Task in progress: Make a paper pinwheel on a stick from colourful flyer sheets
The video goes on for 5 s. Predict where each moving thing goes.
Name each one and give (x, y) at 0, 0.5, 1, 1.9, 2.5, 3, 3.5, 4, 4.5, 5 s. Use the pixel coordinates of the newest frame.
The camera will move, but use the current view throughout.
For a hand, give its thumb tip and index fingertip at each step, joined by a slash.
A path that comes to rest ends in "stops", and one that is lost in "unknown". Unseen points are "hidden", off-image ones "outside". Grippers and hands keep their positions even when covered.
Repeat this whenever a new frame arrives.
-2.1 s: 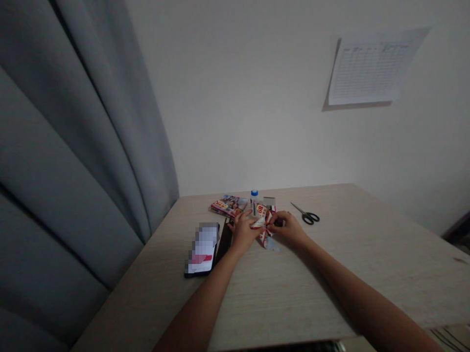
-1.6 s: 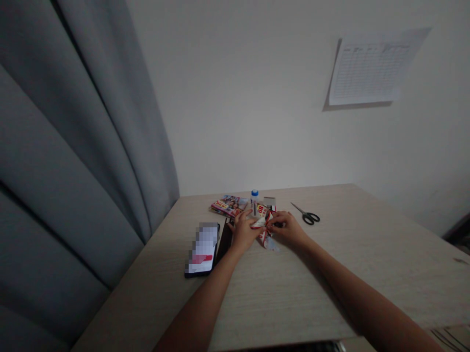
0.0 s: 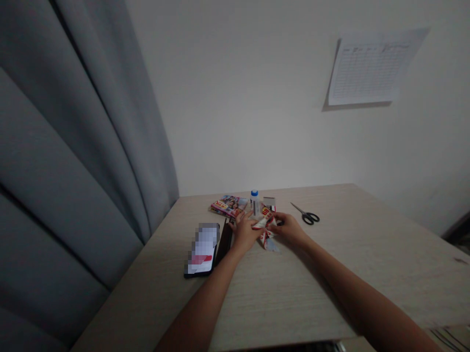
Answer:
left hand: (264, 230)/(263, 226) (263, 229)/(263, 227) (264, 228)/(262, 227) (262, 228)/(261, 224) (261, 226)/(259, 220) (255, 222)/(254, 223) (256, 226)/(255, 227) (241, 226)/(240, 224) (234, 232)/(232, 230) (229, 231)/(232, 225)
right hand: (268, 227)/(264, 220) (267, 227)/(266, 229) (268, 228)/(266, 230) (267, 226)/(267, 230) (270, 227)/(269, 230) (271, 227)/(272, 227) (275, 225)/(272, 219) (283, 220)/(276, 216) stops

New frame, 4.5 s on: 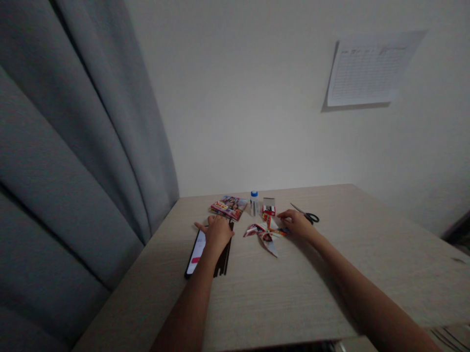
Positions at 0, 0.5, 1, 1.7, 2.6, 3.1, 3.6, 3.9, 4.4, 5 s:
colourful paper pinwheel: (268, 232) (268, 232) (268, 232) (266, 233) (269, 230) (272, 223) (270, 226) stops
thin dark stick: hidden hidden hidden (240, 233) (238, 234) (239, 233) (239, 231) (239, 230) (240, 227) (248, 224)
left hand: (232, 233)/(231, 230) (227, 231)/(230, 226) (228, 232)/(231, 225) (245, 229)/(244, 229) (237, 231)/(241, 232) (237, 230)/(241, 230) (238, 230)/(241, 231) (239, 229)/(242, 229) (240, 226)/(242, 226) (248, 223)/(249, 225)
right hand: (284, 221)/(277, 218) (283, 221)/(276, 219) (283, 221)/(276, 219) (268, 231)/(268, 218) (273, 228)/(271, 224) (274, 220)/(273, 217) (273, 226)/(272, 222) (278, 226)/(271, 220) (281, 210)/(271, 214) (276, 227)/(283, 217)

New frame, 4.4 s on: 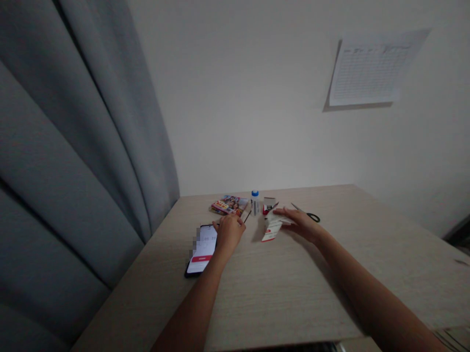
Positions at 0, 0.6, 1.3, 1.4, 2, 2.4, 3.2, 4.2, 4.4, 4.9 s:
colourful paper pinwheel: (275, 224) (275, 226) (276, 224) (277, 224) (277, 217) (277, 217) (277, 217) (275, 213) stops
thin dark stick: (242, 226) (249, 223) (255, 225) (255, 226) (259, 228) (259, 227) (258, 227) (254, 218) stops
left hand: (242, 225)/(243, 225) (249, 222)/(250, 224) (259, 224)/(259, 228) (259, 225)/(259, 227) (260, 228)/(261, 230) (259, 227)/(261, 230) (259, 228)/(261, 230) (255, 221)/(258, 221) stops
right hand: (283, 209)/(273, 214) (277, 226)/(284, 216) (276, 226)/(277, 222) (276, 225)/(277, 221) (277, 218)/(281, 217) (276, 218)/(280, 215) (275, 220)/(278, 217) (276, 217)/(276, 210) stops

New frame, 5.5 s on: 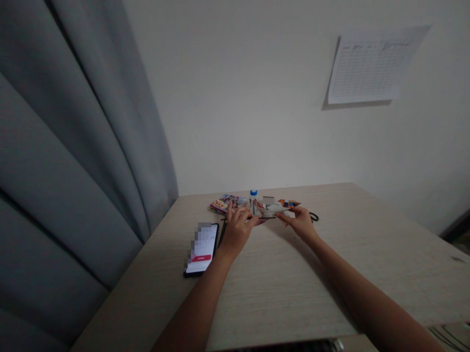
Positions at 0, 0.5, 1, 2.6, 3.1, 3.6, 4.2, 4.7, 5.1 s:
colourful paper pinwheel: (275, 209) (276, 209) (275, 209) hidden (276, 221) (275, 222) (273, 228) (275, 223) (276, 220)
thin dark stick: (253, 218) (253, 218) (253, 218) (253, 225) (253, 225) (253, 226) (250, 230) (251, 236) (250, 231)
left hand: (256, 221)/(258, 219) (255, 220)/(258, 219) (254, 220)/(257, 220) (256, 223)/(258, 224) (256, 225)/(257, 225) (256, 226)/(256, 226) (255, 230)/(255, 231) (255, 234)/(257, 234) (254, 230)/(255, 229)

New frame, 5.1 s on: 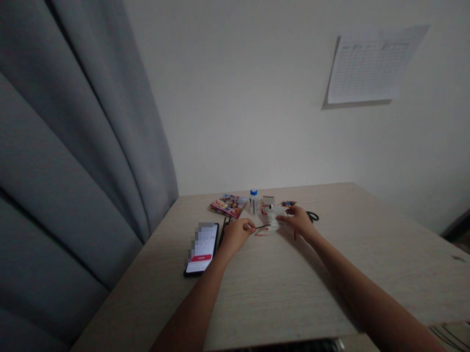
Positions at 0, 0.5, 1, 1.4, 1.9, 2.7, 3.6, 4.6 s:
colourful paper pinwheel: (276, 220) (270, 229) (270, 230) (272, 231) (280, 232) (276, 232) stops
thin dark stick: (250, 231) (231, 231) (232, 228) (233, 231) (248, 230) (251, 233) stops
left hand: (254, 230)/(255, 229) (242, 231)/(242, 230) (240, 229)/(240, 228) (241, 230)/(241, 228) (252, 230)/(253, 230) (259, 233)/(260, 232) (257, 233)/(255, 228) (257, 234)/(253, 226)
right hand: (278, 217)/(280, 210) (284, 237)/(274, 232) (275, 227)/(280, 222) (276, 232)/(279, 223) (283, 231)/(281, 226) (279, 231)/(277, 228) (278, 228)/(275, 224) (277, 223)/(277, 221)

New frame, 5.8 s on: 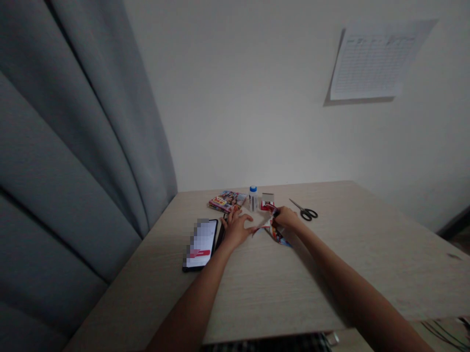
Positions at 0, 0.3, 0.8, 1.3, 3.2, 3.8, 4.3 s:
colourful paper pinwheel: (274, 227) (274, 226) (273, 224) (272, 224) (267, 218) (262, 221) (270, 221)
thin dark stick: (252, 231) (252, 234) (251, 237) (253, 235) (267, 248) (270, 253) (270, 253)
left hand: (255, 229)/(252, 222) (250, 232)/(249, 223) (251, 239)/(252, 234) (251, 240)/(253, 232) (273, 248)/(258, 212) (248, 223)/(251, 217) (258, 229)/(259, 218)
right hand: (275, 224)/(273, 219) (276, 226)/(274, 223) (272, 222)/(271, 219) (272, 220)/(272, 218) (270, 216)/(270, 213) (275, 222)/(270, 217) (285, 220)/(283, 215)

